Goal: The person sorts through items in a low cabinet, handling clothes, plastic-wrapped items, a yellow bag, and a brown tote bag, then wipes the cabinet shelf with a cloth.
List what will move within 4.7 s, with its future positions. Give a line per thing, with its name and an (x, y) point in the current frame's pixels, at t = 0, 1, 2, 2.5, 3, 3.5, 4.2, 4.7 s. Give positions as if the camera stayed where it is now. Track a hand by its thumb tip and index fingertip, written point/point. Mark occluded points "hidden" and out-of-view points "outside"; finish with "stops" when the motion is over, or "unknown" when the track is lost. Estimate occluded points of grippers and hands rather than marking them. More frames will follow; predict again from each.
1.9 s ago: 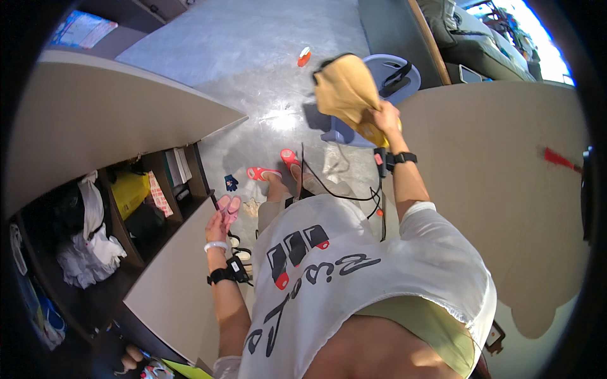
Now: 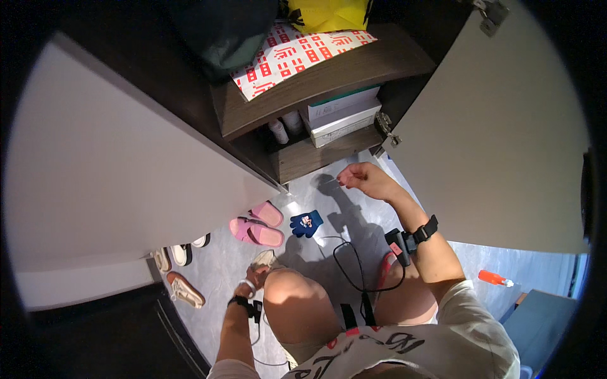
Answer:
off-white cleaning cloth: (264, 260) (407, 75) (267, 94) (360, 47) (344, 73) (343, 48) (317, 39) (250, 82)
yellow bag: (327, 14) (327, 14) (327, 14) (327, 14) outside outside outside outside
red and white patterned paper bag: (294, 57) (294, 57) (275, 22) (261, 17) (276, 13) (290, 9) (239, 24) (268, 14)
left hand: (268, 284)/(268, 276) (326, 97)/(323, 67) (243, 11)/(249, 9) (222, 13)/(226, 10) (321, 23)/(345, 10) (275, 10)/outside outside outside
right hand: (341, 182)/(338, 182) (422, 70)/(424, 44) (233, 125)/(227, 110) (347, 54)/(344, 39) (322, 71)/(316, 55) (335, 54)/(332, 29) (297, 38)/(305, 38) (200, 116)/(189, 107)

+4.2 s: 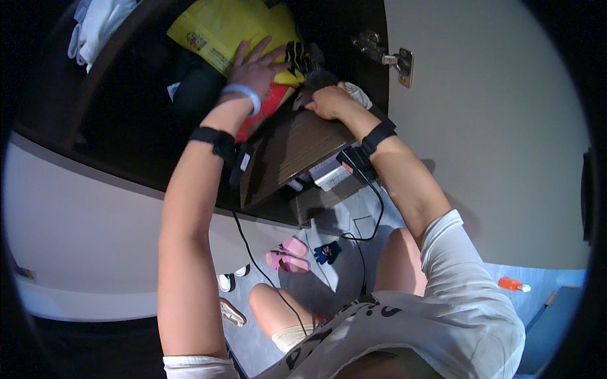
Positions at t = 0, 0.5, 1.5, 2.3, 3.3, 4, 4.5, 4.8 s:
off-white cleaning cloth: (337, 92) (288, 140) (374, 62) (283, 162) (277, 188) (362, 222) (401, 276) (401, 276)
yellow bag: (232, 36) (264, 25) (262, 39) stops
red and white patterned paper bag: (266, 106) (288, 89) (282, 132) stops
left hand: (273, 80)/(296, 59) (278, 75)/(299, 59) (301, 191)/(279, 160) (266, 216)/(253, 187) (233, 176)/(232, 156) (285, 188)/(267, 148) (307, 192)/(287, 146) (308, 195)/(290, 147)
right hand: (316, 105)/(323, 100) (251, 178)/(242, 170) (380, 103)/(366, 93) (288, 195)/(271, 184) (285, 201)/(261, 183) (356, 234)/(358, 208) (489, 344)/(508, 334) outside

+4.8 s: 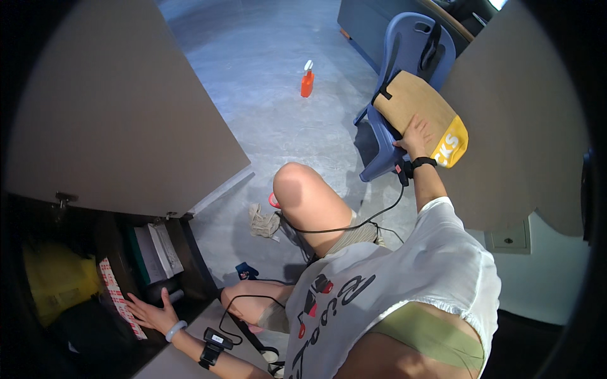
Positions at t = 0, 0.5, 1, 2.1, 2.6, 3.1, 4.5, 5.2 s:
tan tote bag with black handles: (420, 117) (448, 87) (323, 43) (98, 242) (57, 273) (63, 309) (57, 280) (47, 254)
yellow bag: (59, 277) (59, 277) (59, 277) (60, 299) (77, 316) (75, 330) (67, 338) (78, 341)
left hand: (163, 295)/(127, 298) (161, 295)/(128, 297) (156, 287)/(124, 290) (81, 273)/(62, 267) (86, 295)/(72, 292) (97, 303)/(86, 303) (77, 296)/(66, 291) (123, 303)/(96, 308)
right hand: (395, 149)/(418, 119) (475, 110)/(477, 99) (404, 50)/(388, 36) (183, 182)/(167, 175) (96, 236)/(76, 222) (84, 289)/(63, 272) (113, 301)/(88, 265) (87, 262)/(76, 244)

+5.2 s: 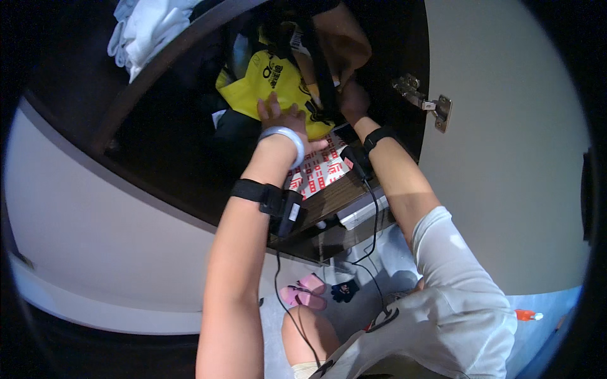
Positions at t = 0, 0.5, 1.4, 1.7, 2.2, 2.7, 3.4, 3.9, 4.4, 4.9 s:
tan tote bag with black handles: (334, 47) (359, 45) (341, 48) (341, 48) (341, 48) (341, 48) (341, 48) (341, 48) hidden hidden
off-white cleaning cloth: (406, 275) (406, 275) (439, 303) (397, 285) (230, 248) (334, 160) hidden hidden hidden hidden
yellow bag: (268, 93) (264, 73) (264, 73) (264, 73) (264, 73) (264, 73) (264, 73) (264, 73) hidden hidden
left hand: (322, 144)/(301, 111) (344, 192)/(331, 146) (324, 264)/(308, 214) (320, 256)/(302, 207) (323, 225)/(310, 181) (335, 242)/(318, 196) outside/(409, 376) unknown
right hand: (335, 94)/(346, 78) (353, 95)/(361, 86) (381, 309)/(385, 305) (391, 289)/(393, 292) (392, 164)/(405, 136) (349, 207)/(352, 191) unknown

